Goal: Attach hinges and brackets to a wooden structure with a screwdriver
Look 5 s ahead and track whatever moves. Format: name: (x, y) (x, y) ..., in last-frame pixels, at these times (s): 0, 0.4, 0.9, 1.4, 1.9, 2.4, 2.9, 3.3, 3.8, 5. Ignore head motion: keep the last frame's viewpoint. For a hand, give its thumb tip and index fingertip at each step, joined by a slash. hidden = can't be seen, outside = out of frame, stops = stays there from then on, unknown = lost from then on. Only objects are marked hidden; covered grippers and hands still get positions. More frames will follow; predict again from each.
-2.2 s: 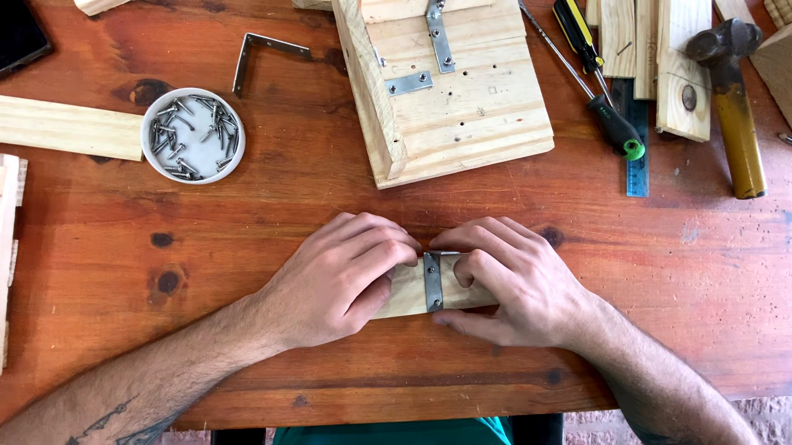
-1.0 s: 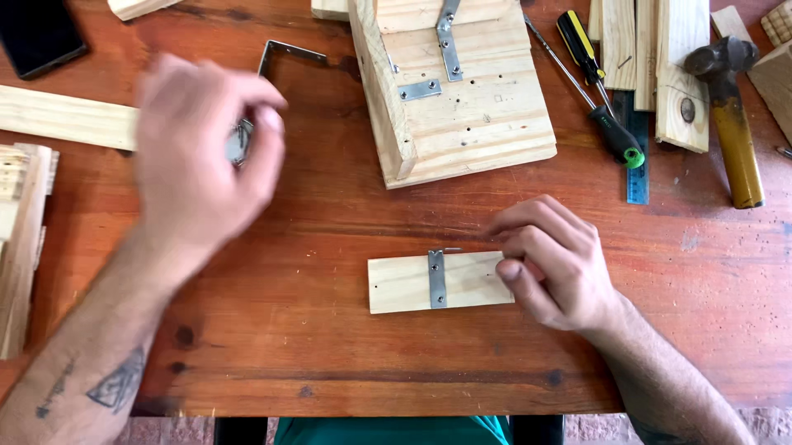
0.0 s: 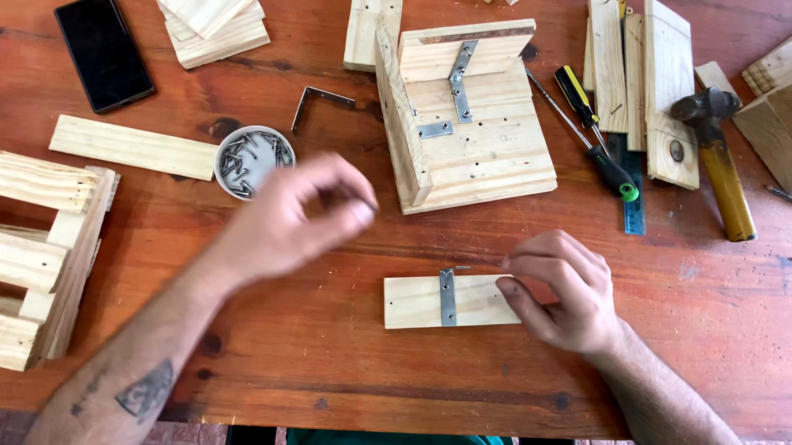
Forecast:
green and black screwdriver: (593, 151) (593, 151) (593, 151) (593, 151) (593, 151) (593, 151) (594, 152) (631, 139) (646, 302) (549, 292)
small metal screw: (370, 208) (394, 231) (423, 259) (449, 285) stops
left hand: (369, 216)/(371, 210) (447, 333)/(445, 325) (441, 320)/(438, 311) (432, 324)/(438, 313) (445, 294)/(433, 286) (449, 292)/(438, 288) stops
right hand: (503, 275)/(510, 271) (458, 340)/(458, 333) (478, 298)/(479, 292) (456, 294)/(458, 292) (449, 309)/(454, 293) (451, 325)/(450, 292) (583, 189)/(605, 157) (651, 160)/(683, 137) (691, 263)/(620, 281) (561, 318)/(630, 294)

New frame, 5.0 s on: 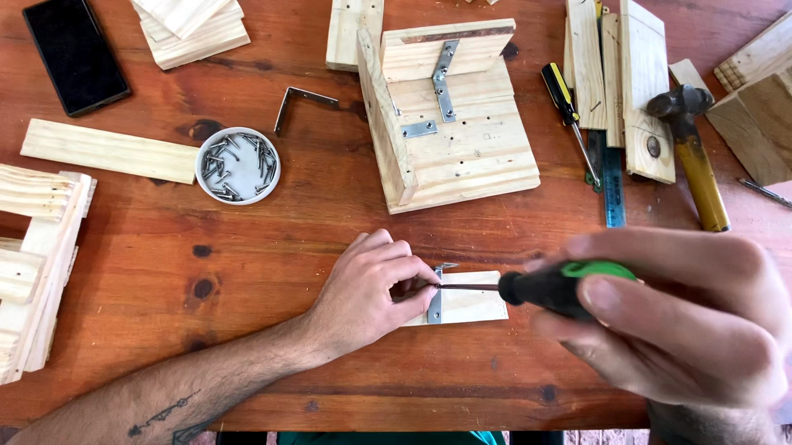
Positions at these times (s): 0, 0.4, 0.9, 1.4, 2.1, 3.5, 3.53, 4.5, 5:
green and black screwdriver: (532, 288) (530, 285) (540, 303) (538, 302) (535, 324) (532, 345) (532, 352) (552, 384) (540, 393)
left hand: (438, 289)/(433, 287) (436, 288)/(431, 286) (436, 296)/(435, 284) (437, 291)/(435, 285) (436, 291)/(436, 285) (434, 300)/(435, 281) (435, 302)/(434, 281) (442, 324)/(433, 279) (442, 325)/(433, 281)
right hand: (546, 313)/(610, 288) (582, 313)/(610, 274) (589, 362)/(577, 275) (603, 341)/(563, 258) (610, 376)/(583, 320) (620, 352)/(598, 334) (612, 346)/(593, 332) (589, 329)/(591, 334) (590, 348)/(580, 343)

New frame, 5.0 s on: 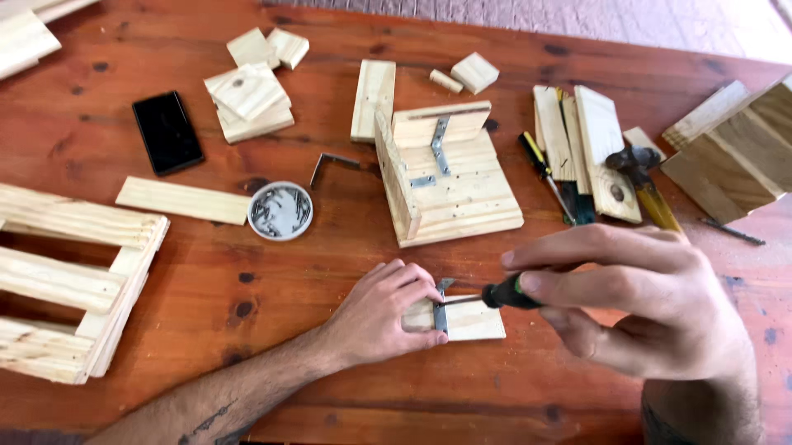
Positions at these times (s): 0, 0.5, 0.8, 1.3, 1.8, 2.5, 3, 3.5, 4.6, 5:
green and black screwdriver: (495, 295) (494, 305) (500, 296) (488, 300) (491, 301) (486, 285) (499, 273) (502, 282) (497, 284) (496, 278)
right hand: (544, 301)/(533, 292) (530, 317)/(510, 295) (531, 295)/(527, 267) (526, 298)/(499, 269) (532, 310)/(496, 277) (501, 282)/(501, 249) (519, 282)/(503, 223) (517, 289)/(507, 255) (493, 275)/(516, 251) (495, 266)/(528, 235)

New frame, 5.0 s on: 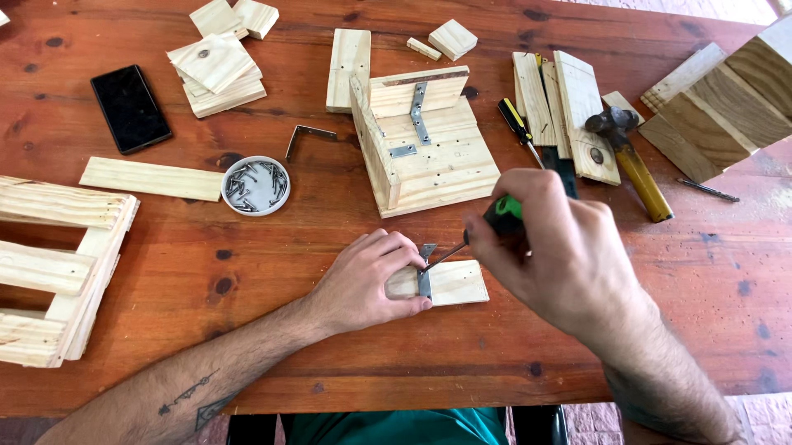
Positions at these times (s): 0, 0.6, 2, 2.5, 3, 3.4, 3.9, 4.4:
green and black screwdriver: (476, 235) (485, 236) (584, 163) (560, 176) (557, 178) (557, 179) (552, 180) (584, 195)
small metal screw: hidden hidden hidden hidden (267, 153) (407, 257) (433, 294) (437, 296)
left hand: (432, 307)/(423, 270) (431, 306)/(424, 272) (364, 210)/(357, 219) (275, 172)/(263, 167) (274, 158)/(270, 155) (398, 256)/(409, 255) (435, 298)/(438, 293) (436, 300)/(439, 296)
right hand: (475, 223)/(506, 190) (496, 246)/(496, 212) (638, 143)/(648, 145) (608, 153)/(611, 153) (607, 152)/(609, 153) (605, 153)/(607, 155) (598, 153)/(603, 154) (639, 157)/(629, 142)

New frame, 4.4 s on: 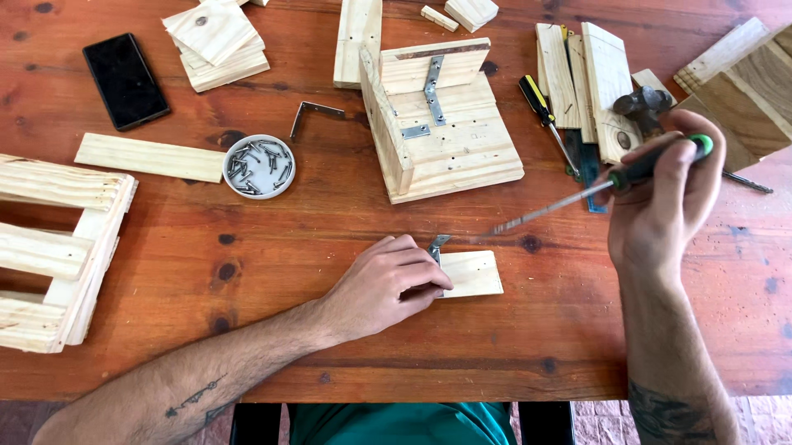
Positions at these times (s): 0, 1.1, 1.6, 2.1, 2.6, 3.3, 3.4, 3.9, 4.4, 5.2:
green and black screwdriver: (609, 184) (560, 254) (505, 261) (511, 289) (496, 288) (497, 281) (492, 289) (505, 282) (506, 295) (517, 285)
right hand: (676, 144)/(665, 125) (635, 260)/(643, 194) (546, 273)/(557, 230) (517, 327)/(584, 290) (541, 312)/(561, 294) (535, 309)/(554, 276) (529, 311)/(545, 295) (503, 311)/(558, 265) (540, 320)/(568, 302) (559, 311)/(536, 259)

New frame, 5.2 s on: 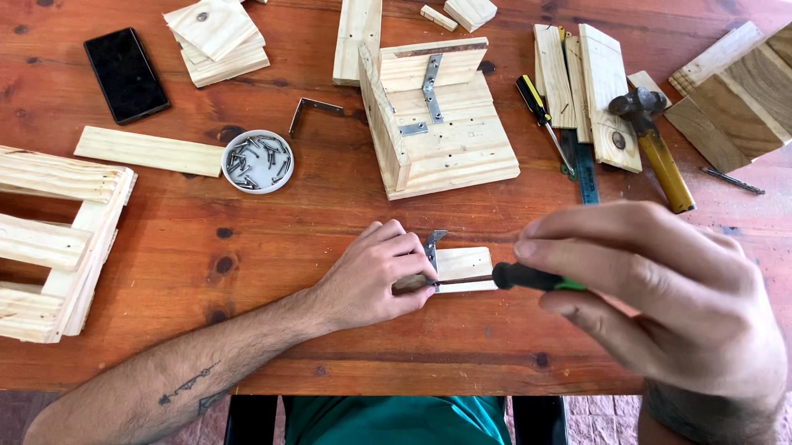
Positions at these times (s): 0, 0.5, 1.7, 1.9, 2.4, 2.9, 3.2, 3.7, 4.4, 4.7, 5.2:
green and black screwdriver: (512, 276) (512, 253) (516, 284) (499, 291) (497, 289) (508, 297) (499, 302) (515, 278) (473, 291) stops
left hand: (433, 288)/(430, 281) (434, 290)/(429, 281) (435, 289)/(432, 282) (435, 288)/(432, 282) (435, 289)/(432, 283) (434, 290)/(431, 282) (441, 294)/(434, 283) (437, 290)/(436, 281) (428, 305)/(432, 275) (426, 305)/(434, 275) (429, 299)/(440, 281)
right hand: (553, 301)/(531, 251) (535, 274)/(536, 238) (510, 310)/(578, 271) (497, 344)/(543, 280) (537, 338)/(523, 293) (495, 335)/(537, 285) (538, 351)/(497, 279) (502, 297)/(539, 251) (533, 306)/(576, 326) (545, 326)/(522, 285) (573, 319)/(506, 297)

